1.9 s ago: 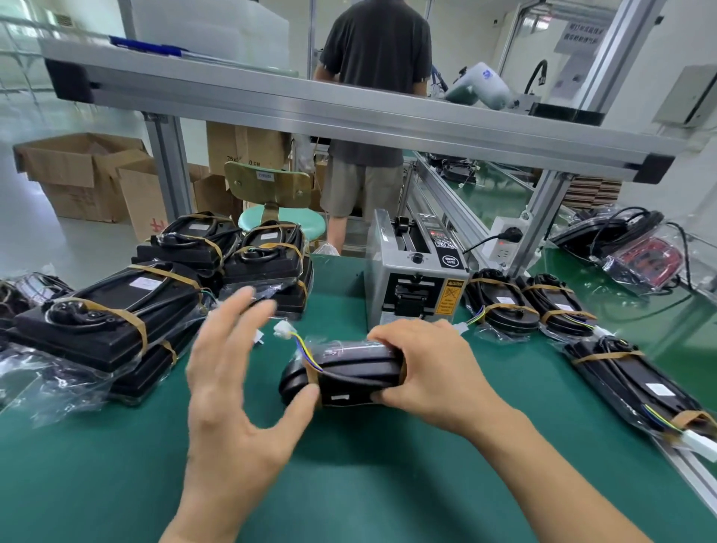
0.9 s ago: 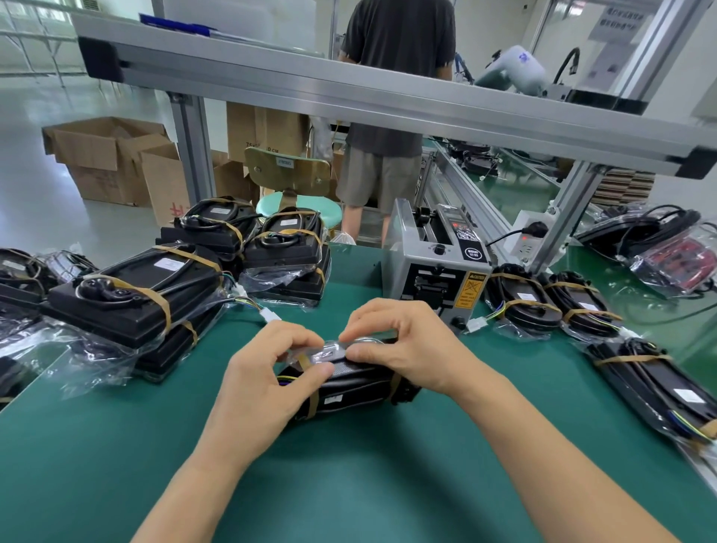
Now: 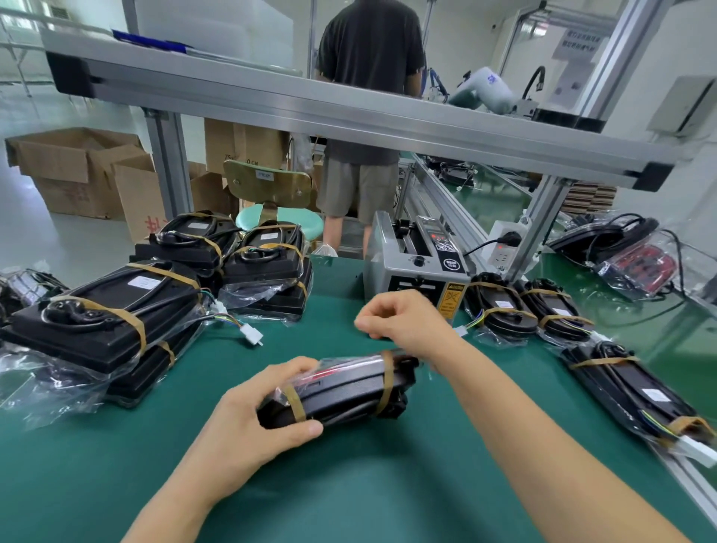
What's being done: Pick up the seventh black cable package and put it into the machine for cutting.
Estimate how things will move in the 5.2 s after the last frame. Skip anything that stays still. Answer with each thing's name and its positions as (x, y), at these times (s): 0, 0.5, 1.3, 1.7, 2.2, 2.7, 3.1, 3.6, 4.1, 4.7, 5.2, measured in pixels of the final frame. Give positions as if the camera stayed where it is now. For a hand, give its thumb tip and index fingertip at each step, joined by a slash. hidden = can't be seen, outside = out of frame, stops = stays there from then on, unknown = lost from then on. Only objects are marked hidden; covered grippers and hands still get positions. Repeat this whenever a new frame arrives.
black lamp and cable package with rubber bands: (336, 392) (338, 390) (330, 395) (344, 397) (310, 375) (310, 377) (309, 373) (310, 384) stops
left hand: (324, 440)/(324, 365) (327, 419)/(306, 362) (320, 421)/(303, 372) (326, 438)/(322, 357) (307, 417)/(292, 363) (308, 419)/(293, 366) (317, 414)/(294, 363) (324, 418)/(299, 365) stops
right hand: (355, 324)/(358, 329) (329, 359)/(322, 338) (300, 364)/(305, 364) (315, 376)/(309, 367) (433, 300)/(429, 307) (415, 293)/(422, 300) (407, 295)/(408, 303) (315, 373)/(311, 388) (311, 382)/(306, 390) (313, 384)/(311, 396) (310, 385)/(309, 396)

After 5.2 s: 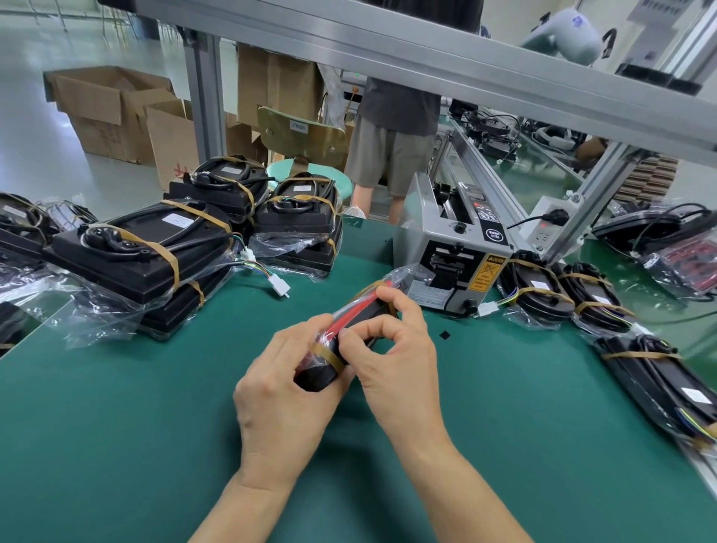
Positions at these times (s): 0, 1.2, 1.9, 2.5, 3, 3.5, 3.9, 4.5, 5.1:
black lamp and cable package with rubber bands: (337, 339) (318, 353) (336, 354) (363, 339) (363, 336) (357, 338) stops
small piece of black tape: hidden hidden hidden hidden (445, 271) (394, 317) (386, 321) hidden hidden
left hand: (353, 368)/(330, 319) (309, 395)/(297, 325) (382, 377)/(408, 312) (388, 350)/(374, 306) (384, 349)/(381, 284) (380, 351)/(377, 299) (377, 352)/(377, 299) (378, 357)/(379, 304) (377, 358)/(380, 308)
right hand: (341, 338)/(341, 348) (399, 325)/(389, 308) (388, 308)/(390, 313) (453, 262)/(460, 268) (444, 270)/(444, 278) (394, 314)/(399, 333) (388, 319)/(385, 334) (391, 321)/(390, 338) (390, 324)/(389, 340)

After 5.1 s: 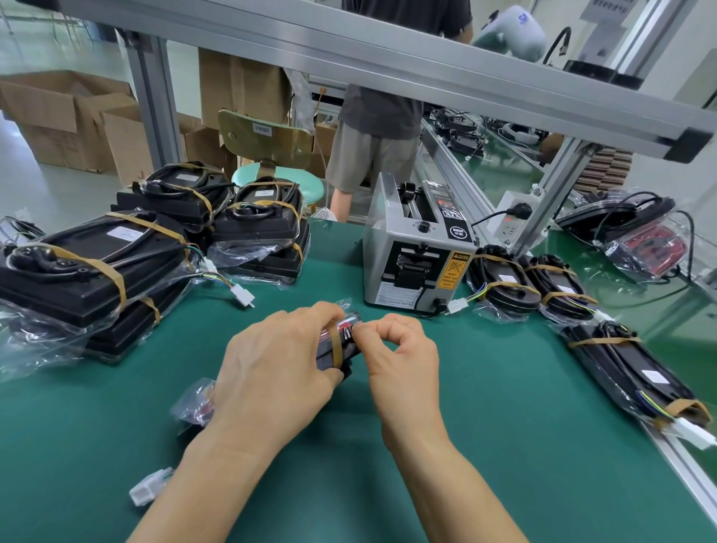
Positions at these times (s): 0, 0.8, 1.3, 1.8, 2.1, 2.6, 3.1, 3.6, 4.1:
small piece of black tape: hidden hidden hidden (388, 315) (371, 320) (355, 330) (355, 325) hidden hidden
right hand: (353, 330)/(351, 348) (354, 330)/(355, 350) (353, 329)/(354, 348) (377, 328)/(377, 323) (376, 317)/(375, 331) (358, 324)/(354, 340) (360, 321)/(357, 341) (354, 321)/(353, 340) (372, 319)/(398, 307)

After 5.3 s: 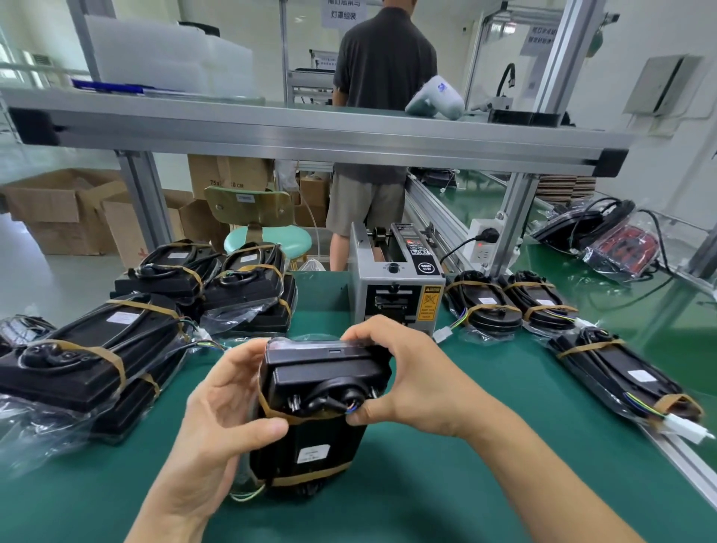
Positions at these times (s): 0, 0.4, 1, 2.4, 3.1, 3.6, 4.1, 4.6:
black lamp and cable package with rubber bands: (317, 409) (290, 381) (301, 367) (312, 373) (311, 373) (311, 369) (311, 371) (306, 376)
left hand: (291, 447)/(277, 342) (309, 434)/(296, 349) (324, 422)/(304, 346) (337, 407)/(321, 347) (332, 407)/(317, 346) stops
right hand: (350, 419)/(339, 346) (323, 391)/(302, 341) (400, 300)/(399, 304) (332, 355)/(327, 362) (327, 353)/(323, 365) (324, 355)/(338, 334) (343, 346)/(358, 320) (330, 352)/(327, 345)

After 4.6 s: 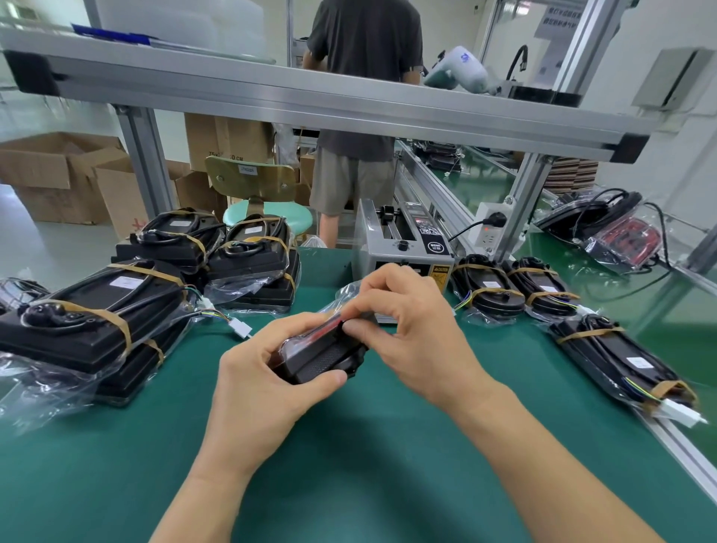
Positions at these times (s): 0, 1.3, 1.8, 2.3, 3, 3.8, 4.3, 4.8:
black lamp and cable package with rubber bands: (322, 345) (336, 369) (318, 390) (314, 395) (314, 395) (314, 378) (315, 375) (305, 392)
left hand: (345, 381)/(332, 318) (272, 407)/(242, 327) (298, 410)/(285, 348) (250, 391)/(258, 363) (264, 404)/(279, 368) (327, 417)/(286, 377) (327, 420)/(285, 378) (333, 411)/(292, 386)
right hand: (345, 323)/(342, 316) (363, 401)/(359, 342) (326, 379)/(315, 346) (323, 345)/(319, 355) (325, 343)/(319, 354) (411, 278)/(409, 280) (393, 273)/(403, 282) (304, 385)/(304, 405)

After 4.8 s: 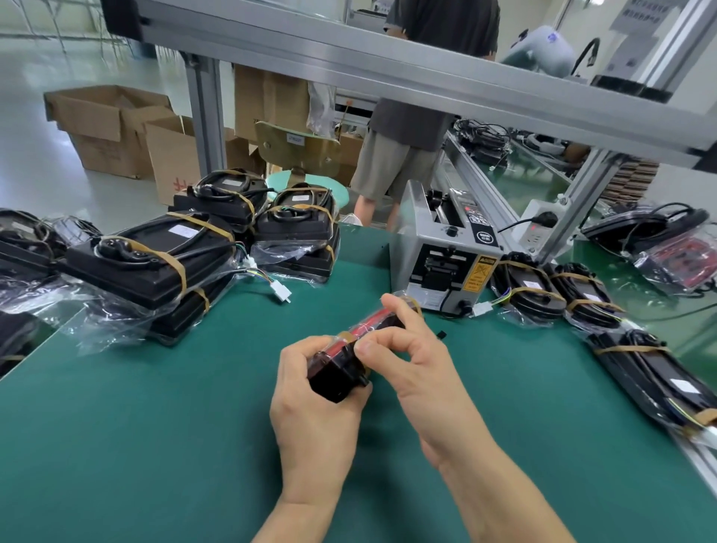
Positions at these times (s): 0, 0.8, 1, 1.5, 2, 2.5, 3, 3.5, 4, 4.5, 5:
black lamp and cable package with rubber bands: (351, 356) (349, 359) (347, 358) (347, 356) (347, 356) (354, 353) (347, 343) (358, 344) (384, 346) stops
left hand: (372, 380)/(338, 348) (369, 379)/(335, 348) (369, 379)/(336, 347) (369, 378)/(334, 346) (367, 378)/(335, 348) (369, 382)/(338, 350) (369, 378)/(334, 340) (364, 374)/(342, 287) (396, 308)/(392, 314) (392, 296)/(399, 299) (406, 354)/(397, 309)
right hand: (352, 349)/(352, 368) (348, 352)/(349, 365) (345, 349)/(344, 364) (344, 351)/(344, 367) (345, 353)/(344, 372) (352, 342)/(382, 302) (337, 346)/(356, 298) (401, 320)/(396, 302) (406, 329)/(405, 306) (403, 336)/(406, 319) (458, 265)/(455, 269)

